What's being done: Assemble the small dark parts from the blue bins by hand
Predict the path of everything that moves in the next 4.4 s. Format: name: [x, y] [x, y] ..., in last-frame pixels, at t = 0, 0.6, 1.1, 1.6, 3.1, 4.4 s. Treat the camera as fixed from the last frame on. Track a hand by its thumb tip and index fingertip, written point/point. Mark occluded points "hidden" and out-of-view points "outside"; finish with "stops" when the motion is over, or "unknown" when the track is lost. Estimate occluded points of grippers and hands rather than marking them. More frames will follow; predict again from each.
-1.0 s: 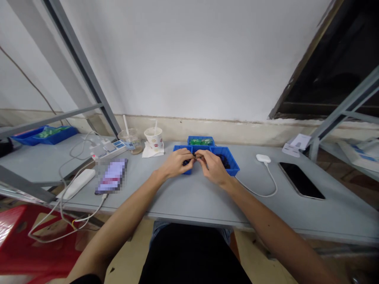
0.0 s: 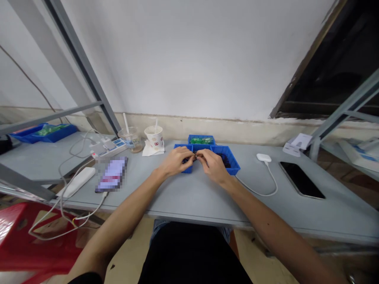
left hand: [194, 158]/[194, 161] [195, 161]/[196, 165] [183, 149]/[179, 157] [186, 148]/[180, 157] [194, 159]/[194, 163] [192, 156]/[191, 160]
right hand: [199, 157]/[195, 157] [199, 156]/[199, 164] [204, 152]/[204, 156] [200, 157]/[200, 160] [197, 158]/[195, 159] [205, 150]/[203, 155]

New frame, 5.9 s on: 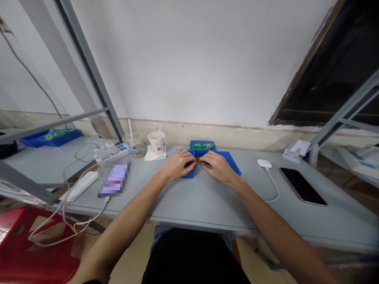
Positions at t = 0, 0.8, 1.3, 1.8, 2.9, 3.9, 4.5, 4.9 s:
left hand: [197, 163]/[198, 164] [196, 163]/[197, 165] [195, 162]/[195, 164] [195, 162]/[196, 163] [185, 152]/[185, 155] [196, 164]/[196, 166] stops

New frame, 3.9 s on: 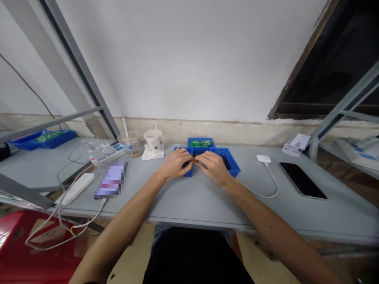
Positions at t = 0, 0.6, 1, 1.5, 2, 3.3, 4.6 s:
left hand: [193, 162]/[194, 164] [194, 162]/[195, 164] [195, 161]/[196, 163] [192, 156]/[192, 158] [181, 152]/[179, 159] [193, 160]/[194, 162] [193, 159]/[194, 161]
right hand: [195, 162]/[193, 162] [196, 160]/[195, 162] [197, 160]/[196, 162] [199, 153]/[199, 160] [199, 159]/[198, 160] stops

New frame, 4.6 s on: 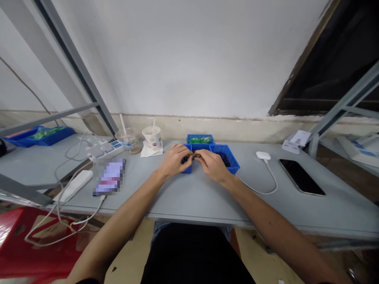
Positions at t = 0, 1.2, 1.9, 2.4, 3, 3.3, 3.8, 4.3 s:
left hand: [192, 156]/[193, 158] [193, 156]/[194, 157] [195, 156]/[196, 157] [187, 152]/[187, 152] [186, 150]/[186, 152] [191, 155]/[192, 154] [194, 157]/[195, 157] [194, 156]/[194, 156]

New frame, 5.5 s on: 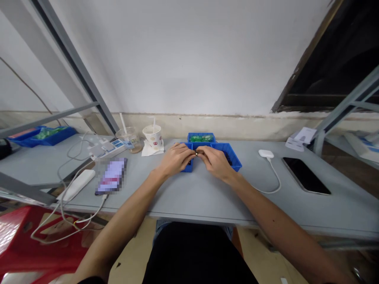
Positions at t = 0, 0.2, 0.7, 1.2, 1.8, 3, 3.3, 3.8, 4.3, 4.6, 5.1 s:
left hand: [195, 156]/[195, 155] [195, 156]/[195, 155] [195, 156]/[194, 159] [196, 156]/[195, 157] [198, 158]/[195, 159] [185, 151]/[182, 154] [189, 151]/[186, 154] [190, 152]/[191, 154] [195, 143]/[197, 143] [196, 151]/[198, 147] [197, 151]/[197, 151]
right hand: [199, 154]/[196, 154] [200, 154]/[195, 155] [197, 155]/[197, 160] [200, 155]/[196, 157] [199, 156]/[198, 161] [197, 157]/[194, 158] [197, 155]/[195, 157] [198, 156]/[196, 156] [201, 152]/[198, 154] [199, 155]/[196, 151] [200, 151]/[196, 145]

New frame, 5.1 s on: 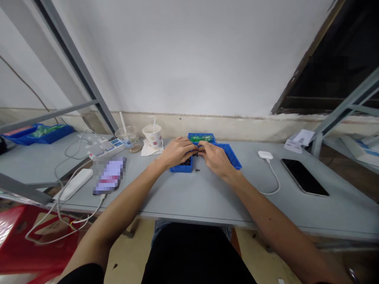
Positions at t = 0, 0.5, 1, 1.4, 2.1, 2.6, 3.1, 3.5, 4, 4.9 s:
small dark metal-tipped part: [197, 170] [197, 170] [197, 170] [197, 170] [197, 170] [197, 170] [196, 168] [197, 158] [198, 147] [197, 149]
left hand: [197, 152]/[197, 152] [197, 150]/[196, 150] [196, 149]/[196, 149] [196, 150]/[197, 151] [195, 150]/[196, 152] [197, 152]/[196, 153] [185, 147]/[182, 152] [186, 142]/[187, 143] [196, 151]/[198, 148] [196, 151]/[195, 152]
right hand: [200, 152]/[196, 145] [200, 148]/[196, 149] [201, 147]/[197, 149] [200, 148]/[199, 154] [199, 150]/[197, 152] [199, 149]/[200, 156] [196, 169]/[198, 171] [200, 160]/[198, 164] [201, 149]/[197, 150] [198, 150]/[196, 152]

